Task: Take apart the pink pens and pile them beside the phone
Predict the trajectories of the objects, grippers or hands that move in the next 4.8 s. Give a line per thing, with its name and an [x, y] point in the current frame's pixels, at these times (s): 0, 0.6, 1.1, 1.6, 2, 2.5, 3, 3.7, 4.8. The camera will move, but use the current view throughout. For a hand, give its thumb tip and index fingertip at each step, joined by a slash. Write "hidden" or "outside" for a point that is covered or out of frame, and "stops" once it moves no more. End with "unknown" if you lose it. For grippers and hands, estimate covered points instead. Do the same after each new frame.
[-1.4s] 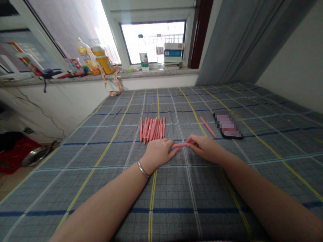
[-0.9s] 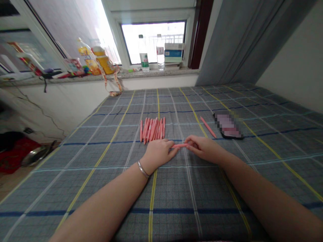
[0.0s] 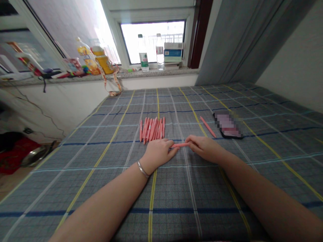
pink pen: [180, 145] [180, 145] [180, 145] [180, 144] [179, 145] [180, 145] [180, 145] [180, 145] [175, 138]
left hand: [178, 148]/[170, 149] [178, 148]/[170, 149] [178, 148]/[170, 149] [178, 149]/[170, 148] [178, 148]/[171, 149] [178, 148]/[171, 149] [179, 149]/[171, 149] [179, 149]/[171, 149] [178, 141]/[178, 137]

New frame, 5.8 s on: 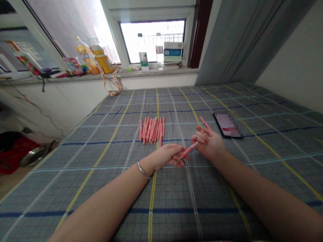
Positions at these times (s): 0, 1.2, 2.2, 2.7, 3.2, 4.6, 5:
pink pen: [189, 150] [192, 144] [191, 144] [192, 144] [191, 142] [210, 124] [212, 123]
left hand: [184, 148]/[188, 154] [177, 144]/[186, 147] [176, 144]/[185, 147] [177, 144]/[186, 147] [184, 153]/[186, 151] [179, 145]/[185, 148] [179, 145]/[184, 148]
right hand: [201, 127]/[200, 129] [208, 124]/[208, 125] [206, 125]/[208, 123] [206, 125]/[208, 122] [204, 122]/[200, 124] [209, 130]/[211, 126] [212, 128]/[211, 126]

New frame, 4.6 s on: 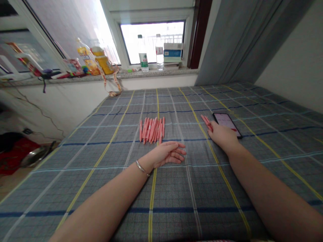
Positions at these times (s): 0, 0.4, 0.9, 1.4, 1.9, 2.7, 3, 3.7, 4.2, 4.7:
pink pen: hidden hidden [161, 126] [160, 127] [177, 127] [181, 143] [181, 146] [180, 149] [179, 149] [179, 142]
left hand: [179, 145]/[185, 147] [179, 145]/[184, 148] [164, 138]/[164, 131] [161, 138]/[164, 125] [169, 140]/[171, 125] [179, 147]/[180, 142] [179, 148]/[176, 147] [180, 152]/[174, 151] [179, 150]/[177, 152] [176, 145]/[174, 143]
right hand: [209, 130]/[211, 126] [211, 128]/[211, 126] [196, 134]/[195, 129] [192, 138]/[190, 136] [192, 137]/[190, 127] [183, 146]/[184, 147] [182, 148]/[185, 150] [180, 152]/[184, 151] [179, 151]/[185, 150] [185, 144]/[184, 142]

